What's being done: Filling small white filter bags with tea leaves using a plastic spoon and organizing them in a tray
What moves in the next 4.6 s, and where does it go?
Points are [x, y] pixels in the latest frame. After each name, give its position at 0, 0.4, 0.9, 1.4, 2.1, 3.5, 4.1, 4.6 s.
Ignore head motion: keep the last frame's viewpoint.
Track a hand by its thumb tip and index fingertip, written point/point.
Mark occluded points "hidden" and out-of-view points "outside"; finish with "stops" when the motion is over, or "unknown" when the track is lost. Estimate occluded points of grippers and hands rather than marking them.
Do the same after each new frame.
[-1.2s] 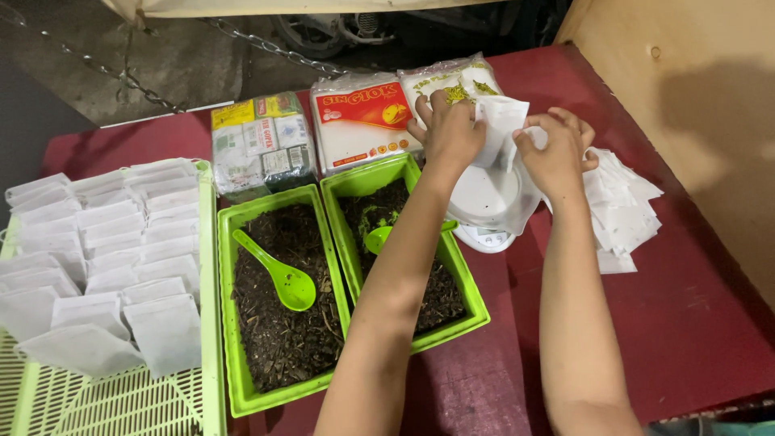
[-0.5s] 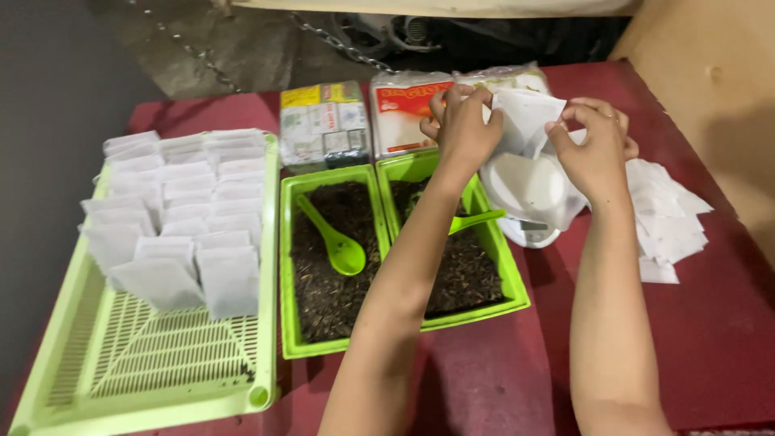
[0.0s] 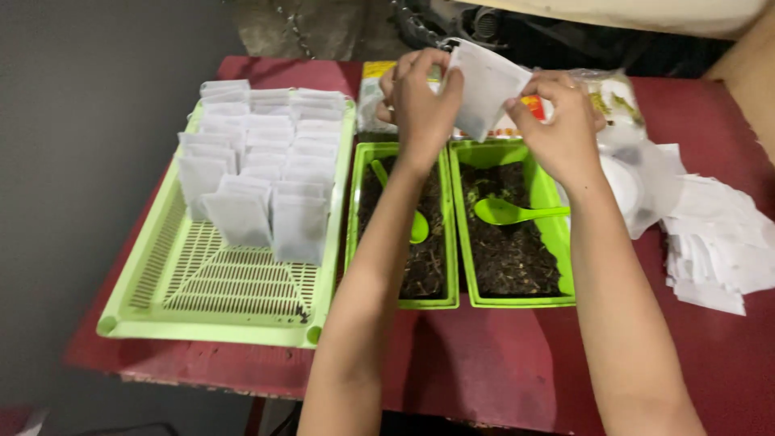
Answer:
small white filter bag: [487, 88] [349, 115] [228, 208] [238, 218] [246, 224] [237, 228] stops
left hand: [454, 75]/[456, 73] [314, 106]/[312, 100] [188, 194]/[181, 202] [192, 214]/[198, 208] [207, 195]/[195, 189] [696, 181]/[691, 184] [678, 201]/[691, 202] [704, 211]/[696, 198]
right hand: [510, 102]/[517, 102] [372, 127]/[378, 120] [251, 205]/[248, 204] [254, 214]/[255, 215] [274, 199]/[272, 196] [732, 176]/[725, 175] [708, 197]/[730, 193] [747, 186]/[743, 206]

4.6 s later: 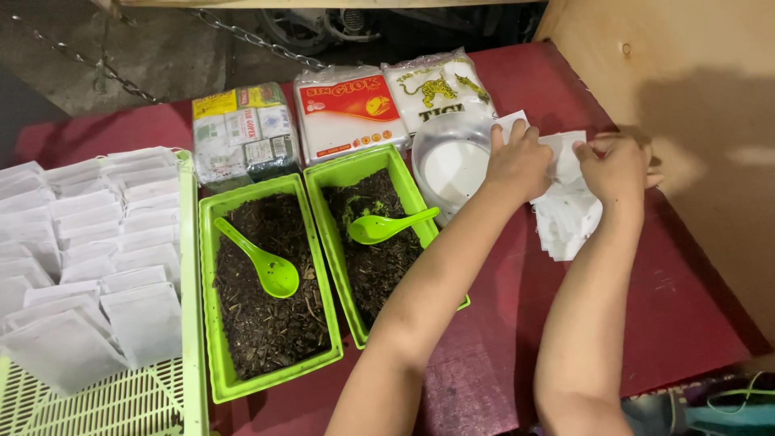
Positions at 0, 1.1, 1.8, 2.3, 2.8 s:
small white filter bag: [563, 157] [557, 127] [340, 172] [285, 225] [286, 243]
left hand: [550, 179]/[542, 166] [539, 102]/[529, 120] [311, 167]/[304, 158] [254, 218]/[249, 203] [226, 217]/[235, 218]
right hand: [578, 144]/[581, 162] [573, 114]/[571, 112] [365, 152]/[364, 140] [295, 197]/[291, 183] [286, 221]/[286, 211]

